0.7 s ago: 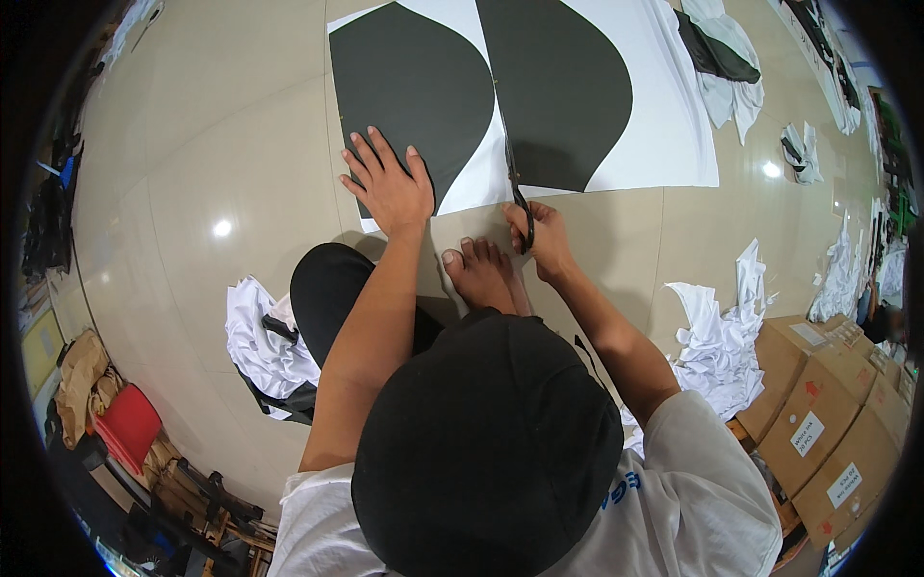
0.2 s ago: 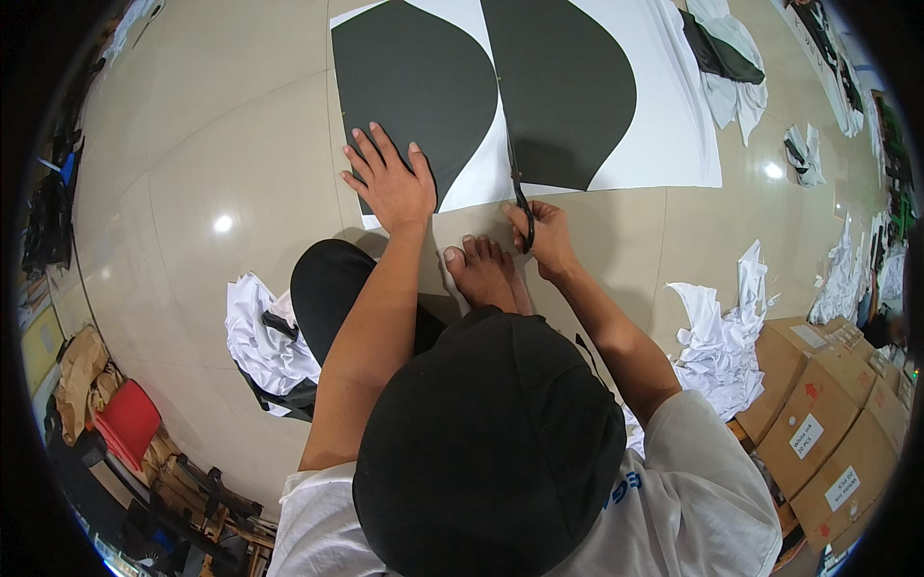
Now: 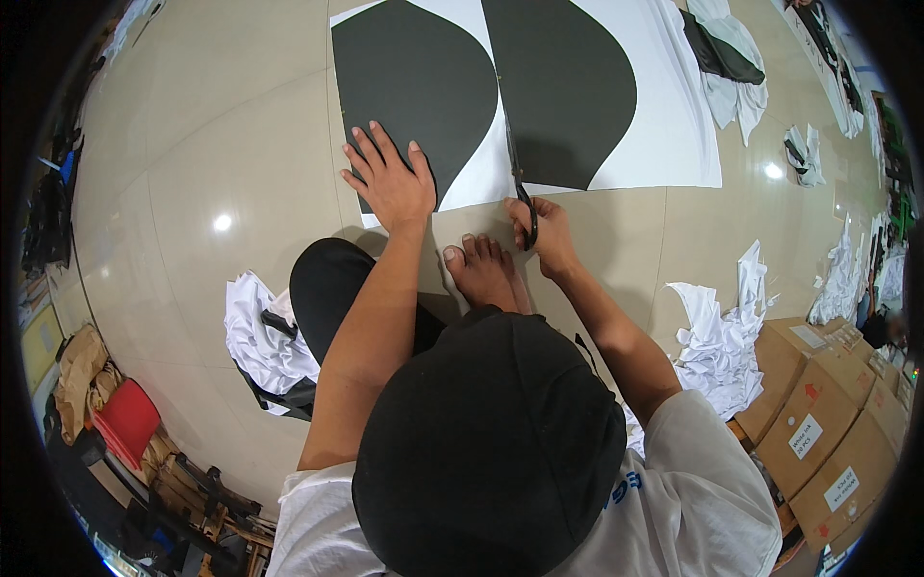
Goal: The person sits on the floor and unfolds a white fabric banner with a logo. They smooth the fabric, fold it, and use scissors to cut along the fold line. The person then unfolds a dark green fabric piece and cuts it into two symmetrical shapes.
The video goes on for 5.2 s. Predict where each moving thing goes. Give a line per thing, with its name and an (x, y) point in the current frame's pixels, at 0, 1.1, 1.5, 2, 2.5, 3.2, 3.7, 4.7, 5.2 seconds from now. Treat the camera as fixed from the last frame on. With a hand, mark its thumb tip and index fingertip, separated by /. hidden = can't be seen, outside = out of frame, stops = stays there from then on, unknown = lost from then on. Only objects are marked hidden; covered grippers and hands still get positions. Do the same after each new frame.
black-handled scissors: (520, 188) (519, 173) (518, 158) (517, 154) (518, 159) (516, 142) (515, 138) (515, 140) (512, 122)
right hand: (508, 203)/(518, 218) (506, 187)/(518, 200) (507, 170)/(519, 190) (505, 165)/(515, 182) (504, 171)/(517, 184) (506, 154)/(518, 172) (502, 150)/(515, 165) (502, 153)/(515, 167) (499, 132)/(508, 147)

